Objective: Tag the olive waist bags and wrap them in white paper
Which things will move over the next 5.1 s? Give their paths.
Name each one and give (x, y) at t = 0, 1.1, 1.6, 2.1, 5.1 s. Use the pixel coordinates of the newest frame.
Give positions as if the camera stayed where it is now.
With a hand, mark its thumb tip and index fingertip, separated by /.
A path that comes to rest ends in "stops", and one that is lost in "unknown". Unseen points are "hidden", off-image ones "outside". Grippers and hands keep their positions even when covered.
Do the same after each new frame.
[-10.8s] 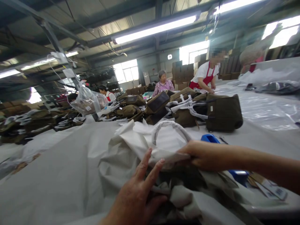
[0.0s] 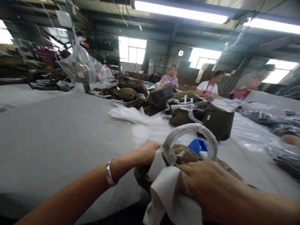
olive bag with white-wrapped handles: (173, 175) (148, 167) (137, 167) (134, 164) (125, 164)
large sheet of white stuffing paper: (169, 191) (159, 168) (150, 174) (153, 167) hidden
left hand: (167, 158)/(168, 162) (151, 145)/(154, 142) (125, 156)/(129, 156) (162, 200)/(166, 185) (144, 162)/(134, 143)
right hand: (186, 193)/(178, 188) (165, 161)/(153, 161) (160, 165)/(155, 164) (156, 161)/(153, 161) (158, 171)/(160, 172)

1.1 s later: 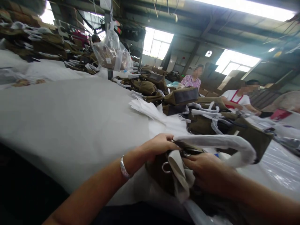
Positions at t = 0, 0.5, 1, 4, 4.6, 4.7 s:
olive bag with white-wrapped handles: (183, 175) (177, 174) (169, 167) (151, 162) (161, 166) (159, 166)
large sheet of white stuffing paper: (180, 175) (174, 180) (177, 173) hidden hidden hidden
left hand: (178, 149)/(179, 146) (151, 154)/(155, 154) (197, 220)/(200, 201) (168, 164)/(161, 141) (173, 175)/(167, 149) (172, 174)/(166, 149)
right hand: (190, 170)/(176, 166) (192, 175)/(183, 171) (184, 168)/(178, 166) (176, 176)/(178, 178) (187, 167)/(181, 173) (193, 172)/(190, 178)

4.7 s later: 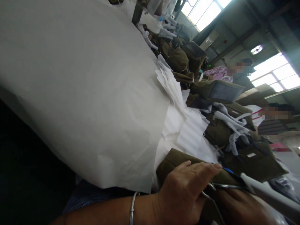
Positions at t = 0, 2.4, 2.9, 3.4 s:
olive bag with white-wrapped handles: (211, 194) outside hidden outside
left hand: (206, 196)/(223, 170) (203, 144)/(202, 123) unknown

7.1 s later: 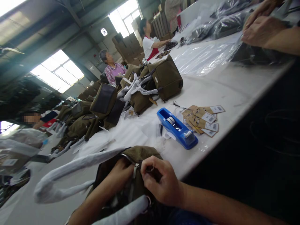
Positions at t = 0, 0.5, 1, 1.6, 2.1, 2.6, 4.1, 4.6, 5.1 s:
olive bag with white-wrapped handles: (124, 187) (134, 179) (129, 191) (117, 224) outside (122, 201) hidden hidden (135, 188)
right hand: (144, 179)/(141, 178) (126, 221)/(138, 204) (143, 184)/(149, 186) (139, 171)/(142, 161) (127, 175)/(131, 160) (143, 148)/(147, 138) unknown

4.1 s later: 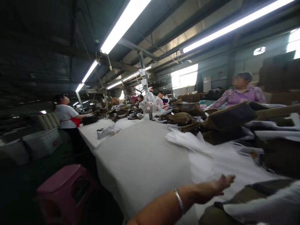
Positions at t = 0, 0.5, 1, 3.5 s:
olive bag with white-wrapped handles: hidden hidden outside (248, 201)

